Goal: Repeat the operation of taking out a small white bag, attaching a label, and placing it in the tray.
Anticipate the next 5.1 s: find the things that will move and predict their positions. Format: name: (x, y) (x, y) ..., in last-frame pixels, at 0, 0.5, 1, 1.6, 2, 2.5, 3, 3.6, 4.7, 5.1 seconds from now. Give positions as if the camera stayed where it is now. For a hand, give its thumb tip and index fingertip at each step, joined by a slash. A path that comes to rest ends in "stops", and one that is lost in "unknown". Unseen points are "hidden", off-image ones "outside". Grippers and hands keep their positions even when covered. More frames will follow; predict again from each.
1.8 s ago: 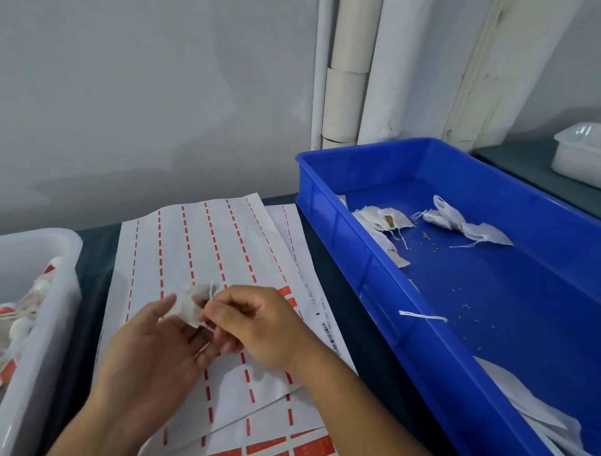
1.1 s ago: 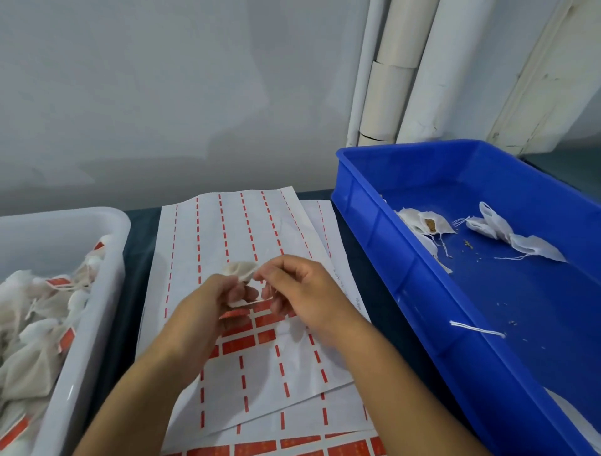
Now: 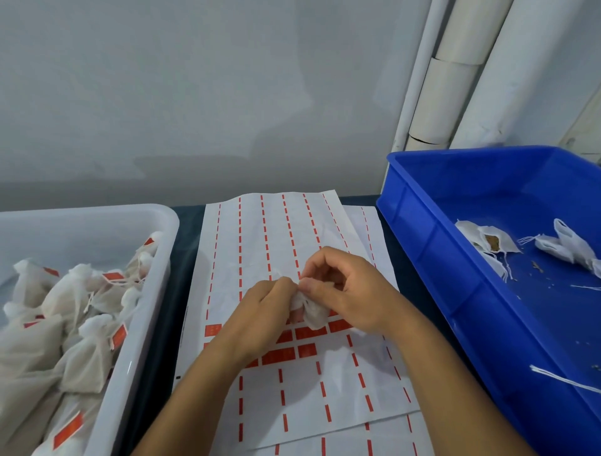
small white drawstring bag: (310, 308) (298, 298) (300, 296) (312, 277) (313, 278) (313, 285) (316, 287) (311, 295) (289, 292) (266, 317)
left hand: (287, 280)/(294, 314) (278, 271)/(291, 295) (285, 277)/(296, 292) (304, 265)/(316, 277) (306, 263)/(310, 272) (300, 265)/(300, 274) (305, 278)/(300, 262) (300, 274)/(296, 282) (251, 262)/(266, 256) (238, 269)/(263, 274)
right hand: (300, 281)/(301, 277) (297, 293)/(293, 285) (303, 292)/(291, 277) (313, 259)/(305, 264) (308, 252)/(304, 261) (305, 256)/(294, 262) (308, 255)/(300, 264) (304, 264)/(301, 278) (279, 299)/(286, 293) (281, 304)/(286, 290)

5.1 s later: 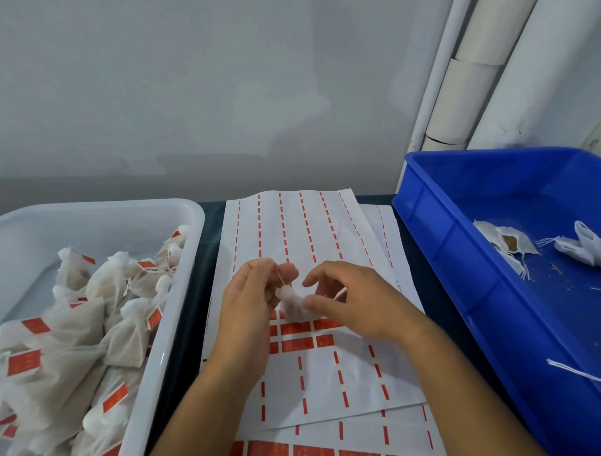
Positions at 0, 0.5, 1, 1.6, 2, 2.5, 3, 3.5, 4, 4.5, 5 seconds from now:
small white drawstring bag: (292, 304) (251, 325) (250, 322) (235, 327) stops
sheet of red labels: (305, 315) (306, 306) (307, 308) (311, 307) (303, 304) (302, 296) (292, 294) (297, 290) (293, 292) (290, 294) (301, 299)
red label sticker: (326, 340) (326, 340) (326, 340) hidden hidden hidden hidden (298, 335) (294, 338) (283, 328) (273, 319)
left hand: (262, 261)/(286, 266) (241, 280)/(237, 261) (281, 306)/(255, 265) (338, 366)/(317, 341) (341, 362)/(322, 306) (342, 346)/(326, 296) (335, 336)/(312, 298) (327, 332)/(322, 320) (318, 327)/(318, 324) (305, 314)/(299, 319) (293, 309)/(288, 311)
right hand: (302, 295)/(306, 282) (378, 298)/(396, 278) (372, 298)/(384, 293) (374, 321)/(358, 302) (372, 310)/(352, 303) (365, 313)/(345, 312) (332, 365)/(328, 309) (331, 316)/(327, 307) (329, 318)/(330, 307) (342, 303)/(349, 291) (389, 333)/(419, 259)

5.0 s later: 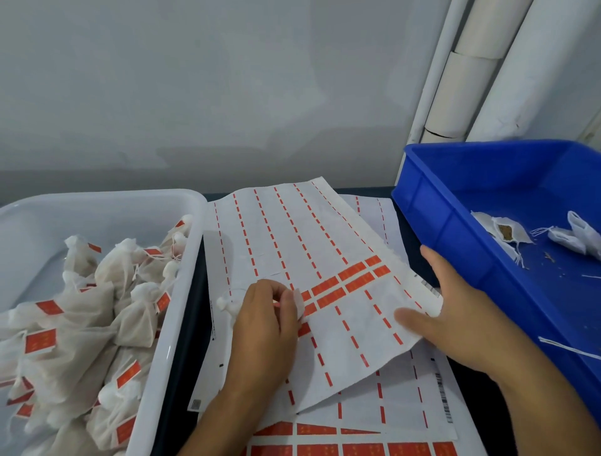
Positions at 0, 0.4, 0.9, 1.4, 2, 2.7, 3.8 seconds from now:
small white drawstring bag: (230, 307) (230, 307) hidden hidden (284, 337) (292, 344) (306, 342)
sheet of red labels: (305, 282) (337, 309) stops
red label sticker: (277, 304) (304, 308) (307, 280) (316, 284) (322, 276) (298, 302) (323, 282)
left hand: (297, 293)/(292, 296) (323, 305)/(320, 300) (299, 291)/(289, 276) (265, 288)/(234, 259) (281, 280)/(270, 280) (294, 286)/(288, 283) (291, 289)/(299, 281)
right hand: (389, 316)/(418, 246) (354, 294)/(352, 275) (312, 283)/(315, 280) (321, 285)/(329, 279) (328, 278)/(324, 278) (302, 299)/(298, 297) (325, 279)/(318, 276)

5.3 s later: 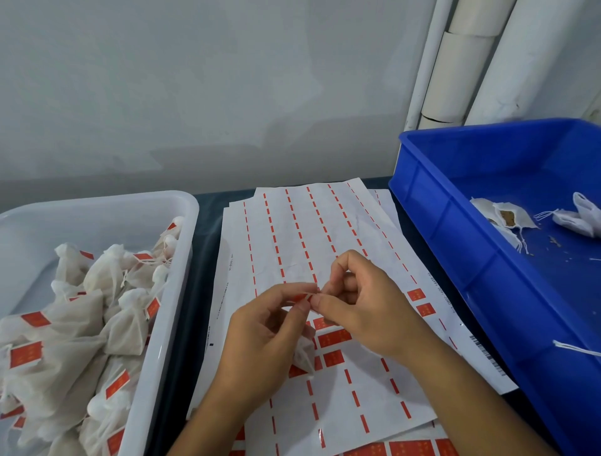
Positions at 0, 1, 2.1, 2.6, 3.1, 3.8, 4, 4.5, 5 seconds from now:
small white drawstring bag: (304, 353) (278, 320) (297, 307) (70, 279) hidden hidden hidden hidden hidden
red label sticker: (308, 296) (301, 283) hidden hidden (48, 337) stops
small white drawstring bag: (507, 234) (507, 234) (507, 234) (507, 234) (507, 234) (507, 234) (509, 238) (521, 216) (541, 133)
left hand: (305, 302)/(315, 284) (310, 298)/(306, 286) (321, 313)/(291, 270) unknown
right hand: (310, 298)/(326, 286) (306, 283)/(319, 266) (303, 263)/(302, 264) (69, 210)/(68, 215) (260, 175)/(254, 165) (516, 280)/(525, 266) (508, 272)/(518, 258) (557, 223)/(548, 230) (566, 152)/(537, 153)

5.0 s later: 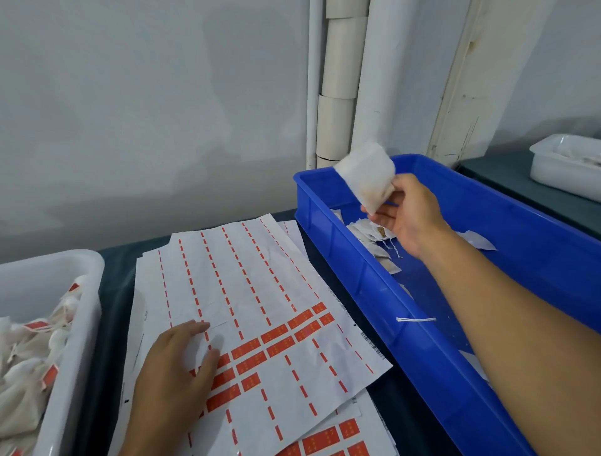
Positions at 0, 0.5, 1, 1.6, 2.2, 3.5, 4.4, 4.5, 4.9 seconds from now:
small white drawstring bag: (367, 175) (151, 276) (174, 329) (184, 338) (199, 343) (197, 330) (184, 329) (190, 333) (195, 337)
left hand: (226, 349)/(207, 324) (175, 319)/(180, 300) (182, 321)/(188, 313) (211, 324)/(200, 312) (232, 343)/(220, 332) (207, 326)/(238, 338) (182, 326)/(195, 349) (195, 328)/(216, 354) (235, 344)/(238, 362)
right hand: (390, 185)/(375, 186) (195, 267)/(188, 282) (204, 293)/(191, 295) (218, 322)/(216, 321) (250, 295)/(254, 296) (210, 344)/(203, 340) (232, 316)/(227, 310) (236, 312)/(229, 306) (212, 340)/(207, 321)

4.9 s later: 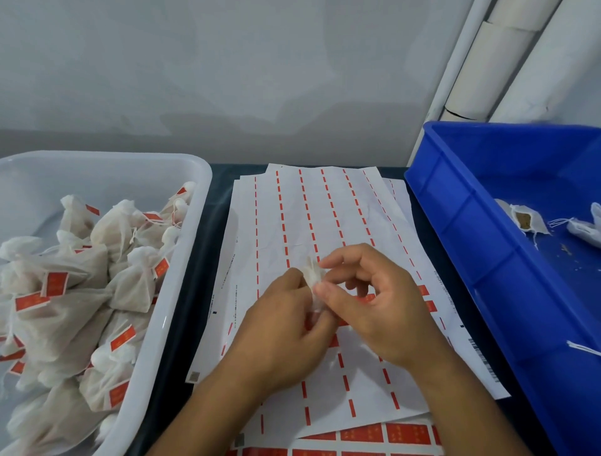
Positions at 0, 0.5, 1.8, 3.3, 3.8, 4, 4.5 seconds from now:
small white drawstring bag: (313, 279) (327, 307) (318, 313) (332, 292) (331, 294) (334, 302) (334, 301)
left hand: (339, 298)/(332, 316) (322, 284)/(348, 316) (299, 263)/(322, 304) (330, 273)/(340, 275) (318, 268)/(323, 270) (320, 271)/(323, 282) (328, 286)/(327, 270)
right hand: (320, 287)/(320, 264) (326, 282)/(315, 262) (307, 315)/(296, 291) (335, 264)/(327, 275) (340, 267)/(315, 270) (333, 269)/(314, 277) (334, 265)/(315, 279)

